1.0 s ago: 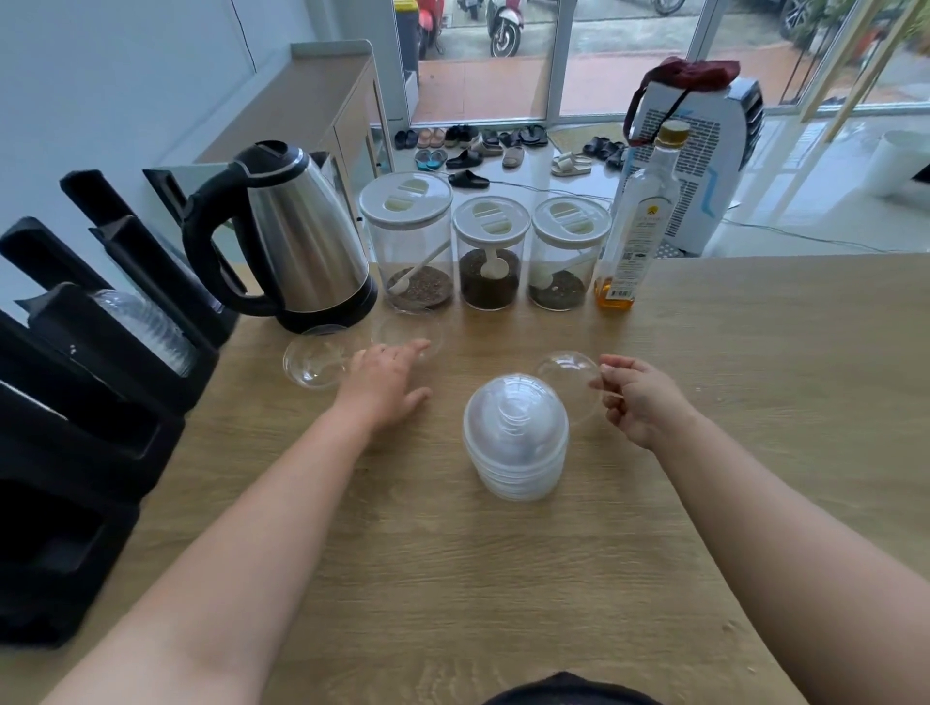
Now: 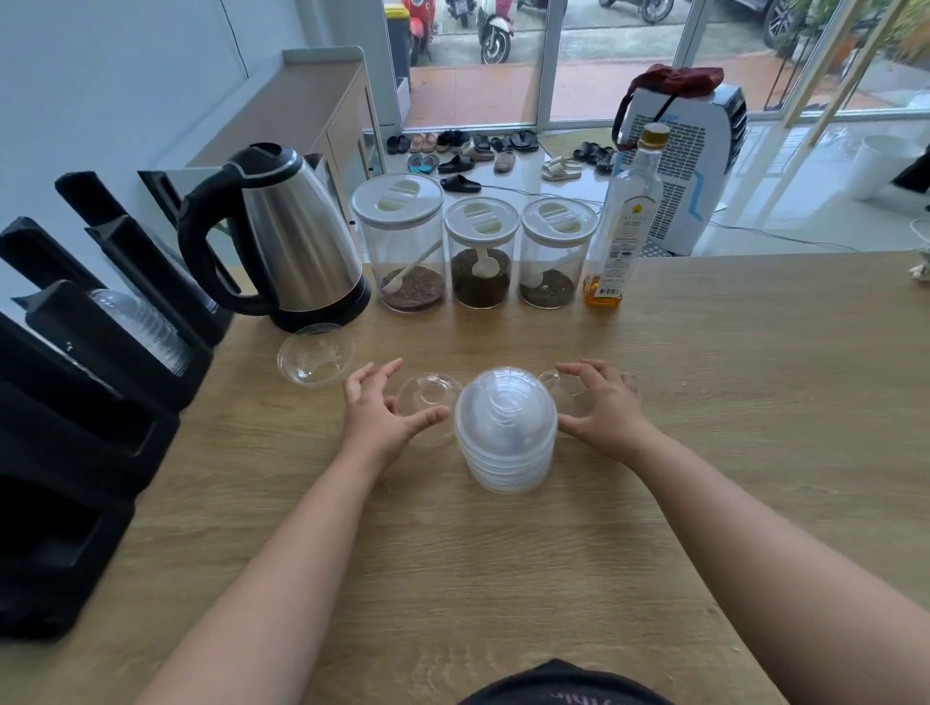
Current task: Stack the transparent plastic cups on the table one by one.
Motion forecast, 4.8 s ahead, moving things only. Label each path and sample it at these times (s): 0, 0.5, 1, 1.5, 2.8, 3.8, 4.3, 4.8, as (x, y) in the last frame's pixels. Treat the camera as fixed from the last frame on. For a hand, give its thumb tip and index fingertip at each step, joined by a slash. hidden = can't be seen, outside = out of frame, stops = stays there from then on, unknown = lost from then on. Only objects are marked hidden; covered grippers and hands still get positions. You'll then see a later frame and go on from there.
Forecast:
clear plastic dome lid: (564, 397) (580, 339) (510, 406) (507, 407) hidden hidden hidden hidden
clear plastic dome lid: (429, 404) (430, 403) (408, 379) (437, 346) (506, 403) hidden hidden hidden
clear plastic dome lid: (315, 355) (315, 355) (315, 355) (315, 355) (317, 355) (353, 416) (368, 376) (503, 403)
left hand: (448, 409)/(404, 361) (450, 423)/(415, 364) (434, 401)/(379, 346) (462, 378)/(412, 307) (359, 385)/(336, 350) (364, 410)/(320, 392) (402, 400)/(330, 349) (526, 462)/(476, 345)
right hand: (547, 416)/(558, 365) (559, 370)/(584, 309) (499, 446)/(487, 357) (501, 464)/(499, 347) (569, 443)/(568, 410) (568, 450)/(569, 414) stops

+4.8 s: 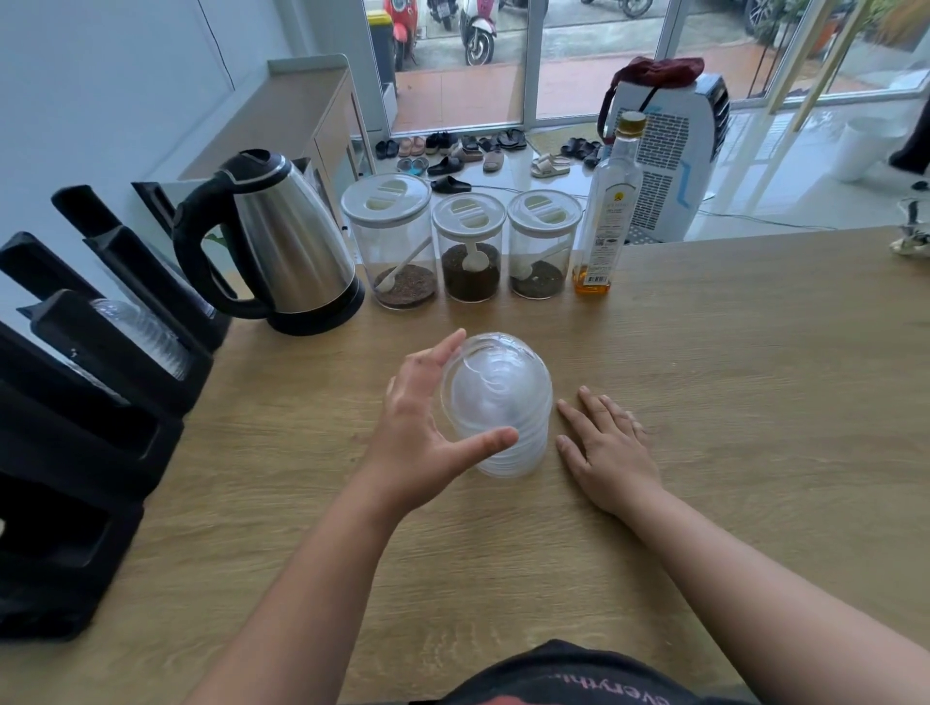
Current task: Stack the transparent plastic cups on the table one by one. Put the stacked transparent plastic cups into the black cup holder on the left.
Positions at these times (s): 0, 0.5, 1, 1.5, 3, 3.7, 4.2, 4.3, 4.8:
stack of clear plastic dome lids: (503, 416) (503, 416) (503, 416) (496, 414) (46, 249) outside outside outside outside
left hand: (517, 439)/(465, 331) (526, 446)/(473, 331) (442, 379)/(459, 398) (448, 369)/(503, 387) outside/(85, 208) outside outside outside outside/(18, 224)
right hand: (561, 434)/(562, 397) (562, 428)/(563, 394) (547, 354)/(533, 378) (528, 352)/(514, 394) (119, 147)/(120, 249) outside outside/(19, 223) outside/(33, 222) (6, 170)/(105, 233)

